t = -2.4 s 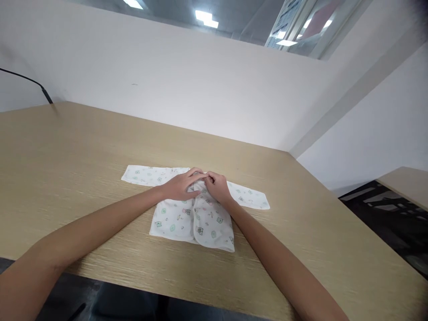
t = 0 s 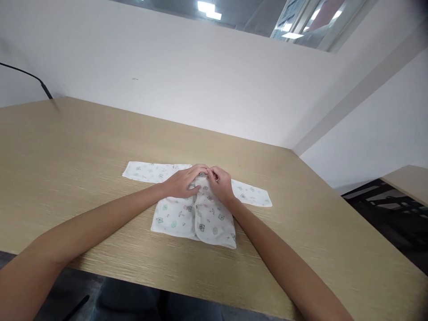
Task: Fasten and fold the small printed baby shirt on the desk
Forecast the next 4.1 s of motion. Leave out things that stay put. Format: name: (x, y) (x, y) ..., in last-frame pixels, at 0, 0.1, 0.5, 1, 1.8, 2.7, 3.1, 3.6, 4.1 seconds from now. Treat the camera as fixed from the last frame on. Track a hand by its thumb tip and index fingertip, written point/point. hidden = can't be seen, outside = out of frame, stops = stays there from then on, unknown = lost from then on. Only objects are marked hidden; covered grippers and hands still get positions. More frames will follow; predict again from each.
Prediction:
left hand: (202, 188)/(210, 173) (202, 188)/(210, 173) (202, 187)/(211, 172) (202, 188)/(209, 174) (201, 187)/(209, 173) (203, 178)/(206, 176) stops
right hand: (209, 170)/(208, 177) (209, 170)/(207, 178) (207, 172)/(206, 179) (204, 172)/(206, 181) (205, 173)/(205, 181) (201, 175)/(205, 184) stops

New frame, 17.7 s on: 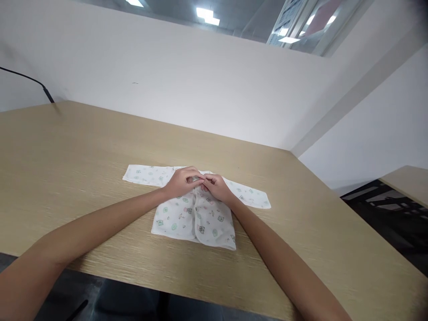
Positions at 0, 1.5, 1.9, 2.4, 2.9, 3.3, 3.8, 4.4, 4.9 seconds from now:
left hand: (204, 181)/(205, 180) (203, 181)/(206, 181) (203, 183)/(209, 177) (202, 181)/(207, 179) (201, 182)/(209, 177) (201, 181)/(208, 178) (201, 182)/(208, 178) (202, 181)/(207, 178) (171, 178)/(175, 172)

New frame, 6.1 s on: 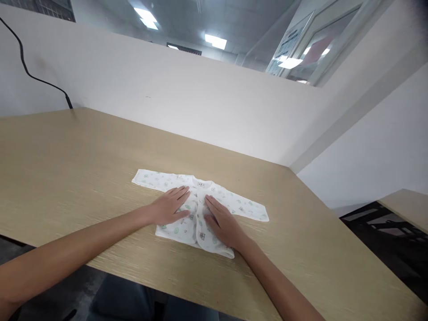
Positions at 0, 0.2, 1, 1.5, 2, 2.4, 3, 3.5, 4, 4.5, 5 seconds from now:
left hand: (189, 213)/(193, 194) (189, 212)/(195, 194) (197, 202)/(198, 200) (198, 203)/(197, 208) (197, 204)/(195, 208) (197, 204)/(193, 209) (197, 202)/(196, 205) (196, 204)/(196, 206) (196, 205)/(199, 206) (195, 205)/(200, 205) (198, 206)/(198, 196)
right hand: (207, 215)/(203, 198) (211, 216)/(206, 202) (205, 204)/(201, 204) (203, 203)/(200, 203) (203, 204)/(201, 204) (202, 204)/(201, 204) (202, 204)/(202, 205) (205, 207)/(204, 213) (208, 206)/(204, 206) stops

